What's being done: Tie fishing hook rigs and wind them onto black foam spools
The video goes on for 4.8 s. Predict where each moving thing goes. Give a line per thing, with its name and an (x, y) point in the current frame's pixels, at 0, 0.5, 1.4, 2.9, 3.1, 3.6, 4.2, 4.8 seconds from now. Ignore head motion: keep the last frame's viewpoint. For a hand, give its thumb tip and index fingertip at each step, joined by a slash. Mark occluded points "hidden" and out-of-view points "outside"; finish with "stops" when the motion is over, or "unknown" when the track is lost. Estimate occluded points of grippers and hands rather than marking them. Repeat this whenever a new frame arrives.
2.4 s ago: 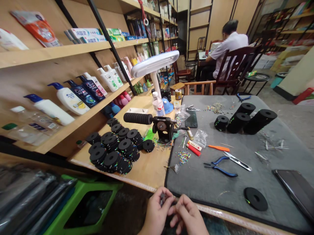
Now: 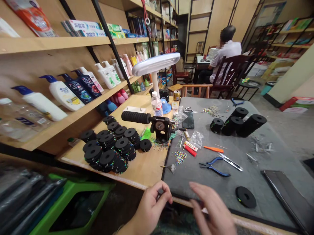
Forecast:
bunch of dark grey line stoppers on wire loops: (160, 193) (158, 195) (157, 192) (163, 200) (163, 202) (164, 201) (167, 203) (168, 199)
thin clear fishing line: (180, 200) (174, 198) (172, 196) (171, 207) (170, 207) (169, 202) (170, 201) (172, 200)
left hand: (170, 190)/(169, 201) (167, 191)/(166, 202) (168, 189)/(164, 197) (170, 203)/(165, 207) (168, 204)/(165, 206) (168, 207)/(166, 207) (171, 211)/(171, 208) (173, 200)/(170, 205)
right hand: (196, 201)/(191, 187) (181, 199)/(178, 187) (180, 201)/(177, 185) (174, 209)/(173, 220) (173, 209)/(172, 220) (169, 204)/(168, 214) (172, 197)/(170, 207) (173, 197)/(172, 207)

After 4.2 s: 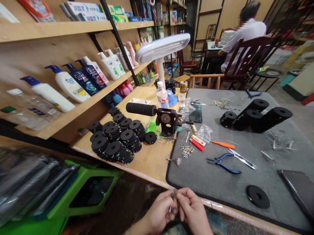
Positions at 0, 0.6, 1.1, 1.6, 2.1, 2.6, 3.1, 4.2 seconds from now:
thin clear fishing line: (176, 195) (177, 194) (178, 196) (179, 198) (178, 197) (178, 196) (180, 196) (182, 194)
left hand: (177, 204)/(177, 201) (179, 193)/(176, 198) (178, 192)/(175, 197) (178, 193)/(175, 198) (178, 194)/(177, 200) (176, 197)/(177, 202) (182, 197)/(180, 203) (181, 198)/(180, 203)
right hand: (178, 191)/(175, 199) (179, 191)/(178, 200) (181, 198)/(180, 206) (181, 203)/(179, 209) (179, 198)/(176, 201) (180, 193)/(178, 201) (183, 189)/(181, 200) (186, 188)/(186, 199)

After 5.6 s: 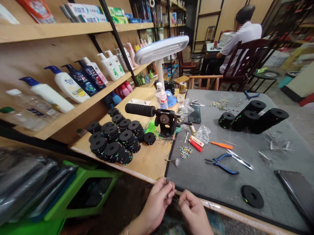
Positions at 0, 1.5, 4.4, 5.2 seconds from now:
bunch of dark grey line stoppers on wire loops: (168, 182) (161, 187) hidden hidden
bunch of orange float seats on wire loops: hidden hidden (174, 182) (170, 195)
thin clear fishing line: (178, 195) (179, 190) (184, 192) (177, 202)
left hand: (173, 183)/(169, 186) (172, 187)/(171, 192) (178, 185)/(176, 190) (174, 196)/(172, 204)
right hand: (179, 202)/(182, 207) (186, 183)/(182, 176) unknown

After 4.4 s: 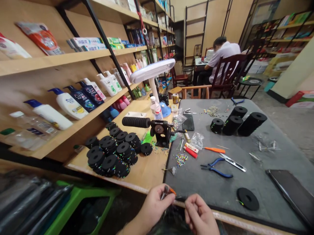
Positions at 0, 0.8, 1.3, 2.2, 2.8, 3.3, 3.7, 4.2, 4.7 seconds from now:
bunch of orange float seats on wire loops: (171, 191) (167, 205) (167, 207) (167, 206) (167, 206) (168, 207) (170, 209) stops
thin clear fishing line: (181, 200) (175, 212) (174, 213) (175, 213) (175, 212) stops
left hand: (174, 193)/(173, 198) (172, 206)/(170, 215) (172, 209)/(171, 217) (172, 207)/(171, 217) (172, 207)/(170, 216) (171, 210)/(171, 218) (172, 212)/(173, 219) (174, 219)/(174, 220) (172, 219)/(173, 219)

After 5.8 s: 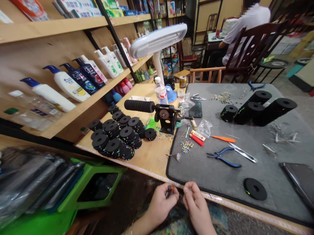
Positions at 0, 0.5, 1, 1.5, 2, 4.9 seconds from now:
bunch of orange float seats on wire loops: (172, 189) (172, 190) (171, 190) (166, 181) (158, 157) hidden
thin clear fishing line: (182, 191) (178, 191) (179, 196) (181, 189) (196, 189) hidden
left hand: (178, 196)/(178, 198) (179, 193)/(179, 196) (177, 196)/(178, 199) (174, 185)/(174, 188) (162, 164)/(161, 157) (149, 83)/(147, 81)
right hand: (185, 186)/(184, 193) (179, 190)/(180, 196) (182, 198)/(184, 204) (185, 195)/(188, 200) (196, 187)/(196, 195) unknown

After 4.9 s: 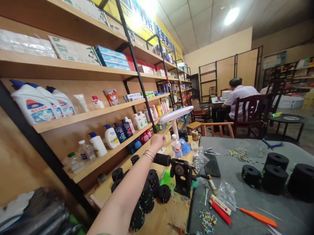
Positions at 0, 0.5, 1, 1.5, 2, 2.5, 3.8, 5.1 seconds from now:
left hand: (167, 139)/(165, 137) (170, 142)/(169, 141) outside outside outside outside outside outside

